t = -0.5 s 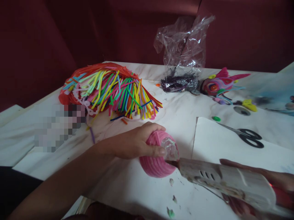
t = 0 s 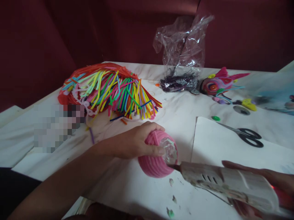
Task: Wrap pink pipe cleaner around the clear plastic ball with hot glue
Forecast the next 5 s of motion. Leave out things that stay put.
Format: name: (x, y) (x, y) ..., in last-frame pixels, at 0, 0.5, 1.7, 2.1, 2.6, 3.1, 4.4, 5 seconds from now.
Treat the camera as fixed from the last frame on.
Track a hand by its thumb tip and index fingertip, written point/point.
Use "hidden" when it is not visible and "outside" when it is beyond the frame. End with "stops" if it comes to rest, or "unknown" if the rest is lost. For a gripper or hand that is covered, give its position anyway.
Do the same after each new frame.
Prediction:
clear plastic ball wrapped in pink pipe cleaner: (158, 155) (156, 152) (153, 151) (153, 150) (154, 151) (154, 151) (153, 151) (152, 151)
left hand: (166, 153)/(165, 133) (164, 148)/(162, 130) (161, 147)/(160, 130) (162, 145)/(160, 129) (162, 146)/(160, 129) (161, 146)/(160, 129) (163, 153)/(159, 133) (163, 152)/(160, 134)

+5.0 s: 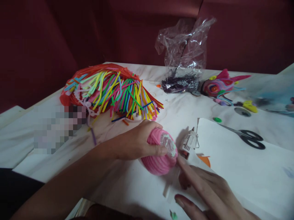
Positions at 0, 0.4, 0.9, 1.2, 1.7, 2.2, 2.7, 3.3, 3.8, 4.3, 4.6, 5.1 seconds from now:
clear plastic ball wrapped in pink pipe cleaner: (159, 152) (159, 151) (160, 148) (160, 149) (163, 150) (165, 150) (165, 151) (165, 154) (164, 156) (162, 156) (162, 149) (163, 146)
left hand: (170, 153)/(165, 135) (169, 146)/(165, 134) (167, 143)/(163, 130) (167, 143)/(163, 132) (168, 145)/(162, 127) (171, 150)/(164, 132) (179, 159)/(170, 134) (175, 164)/(167, 132) (176, 164)/(171, 139) (176, 159)/(170, 139) (173, 150)/(166, 132) (172, 150)/(165, 127)
right hand: (191, 188)/(185, 158) (194, 189)/(180, 157) (194, 181)/(192, 154) (193, 179)/(191, 151) (195, 179)/(195, 148) (195, 174)/(198, 144) (206, 183)/(206, 155) (197, 185)/(188, 159) (191, 192)/(195, 166) (190, 189)/(189, 164) (195, 183)/(189, 156) (184, 184)/(184, 153)

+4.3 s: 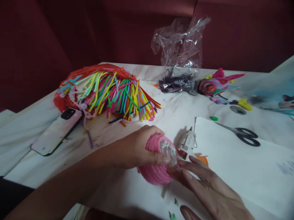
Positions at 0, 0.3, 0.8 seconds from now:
clear plastic ball wrapped in pink pipe cleaner: (158, 160) (158, 153) (159, 149)
left hand: (172, 163)/(167, 141) (170, 153)/(163, 135) (169, 153)/(162, 129)
right hand: (187, 195)/(185, 170) (193, 187)/(186, 161) (182, 189)/(180, 157)

